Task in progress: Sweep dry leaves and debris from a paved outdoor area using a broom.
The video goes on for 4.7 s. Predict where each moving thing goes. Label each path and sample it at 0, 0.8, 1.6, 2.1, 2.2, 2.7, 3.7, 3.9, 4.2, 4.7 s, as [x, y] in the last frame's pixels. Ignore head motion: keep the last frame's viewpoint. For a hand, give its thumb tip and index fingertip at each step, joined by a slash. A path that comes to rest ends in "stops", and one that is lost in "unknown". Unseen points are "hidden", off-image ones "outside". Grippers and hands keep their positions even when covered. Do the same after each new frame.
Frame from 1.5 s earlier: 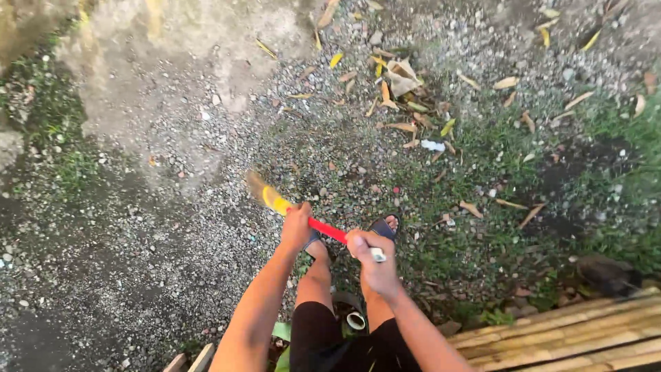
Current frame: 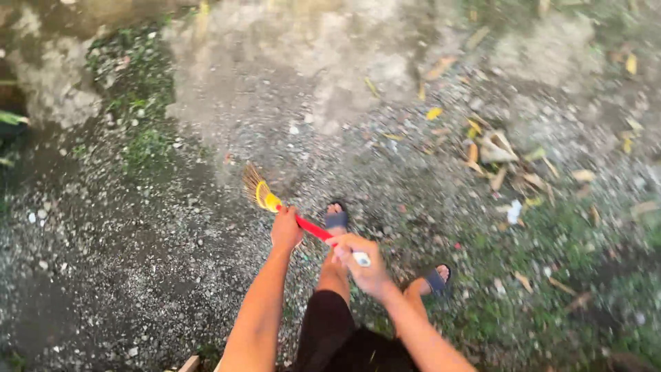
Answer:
broom with red handle and yellow head: [299, 220] [435, 190] [432, 154] outside outside [490, 160] [479, 142] [535, 154] [580, 120] [520, 119]
crumpled beige paper: [497, 148] [497, 148] [497, 148] [605, 155] [648, 163] stops
small bright yellow leaf: [434, 113] [434, 113] [434, 113] [543, 135] [566, 132] [548, 129] stops
narrow yellow-green leaf: [371, 87] [371, 87] [371, 87] [371, 87] [371, 87] [371, 87] [371, 87] [418, 100] [459, 69] hidden
left hand: [298, 220]/[296, 211] [443, 201]/[443, 190] [399, 163]/[398, 151] [622, 190]/[630, 186] [628, 189]/[640, 184] [440, 164]/[445, 156] [437, 160]/[445, 154] [504, 163]/[505, 162] [543, 143]/[550, 136] [491, 147]/[494, 146]
right hand: [340, 251]/[338, 258] [458, 244]/[445, 265] [547, 149]/[535, 176] outside outside [595, 188]/[578, 200] [601, 181]/[579, 200] [605, 202]/[602, 201] outside [611, 111]/[586, 147]

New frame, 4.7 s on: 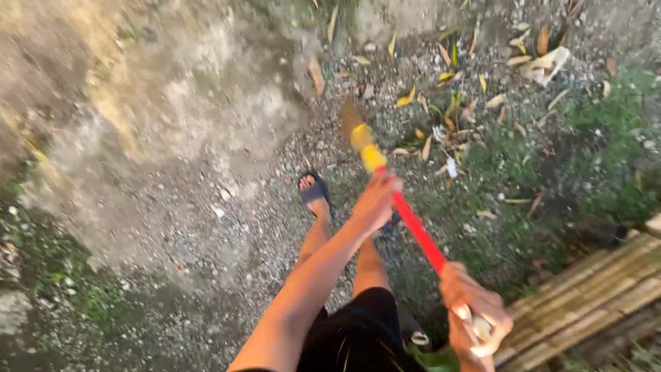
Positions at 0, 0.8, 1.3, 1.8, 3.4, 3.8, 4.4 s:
broom with red handle and yellow head: [400, 204] [311, 169] [428, 115] [290, 127] [427, 30] outside outside
long brown dry leaf: [316, 75] [499, 95] [499, 95] [499, 95] [499, 95] hidden hidden
left hand: [394, 193]/[397, 187] [308, 173]/[308, 156] [425, 99]/[429, 99] [270, 139]/[270, 128] [394, 46]/[393, 47] outside outside
right hand: [456, 307]/[455, 313] [406, 203]/[409, 221] [447, 202]/[452, 218] [378, 127]/[373, 129] [550, 31]/[519, 59] outside outside

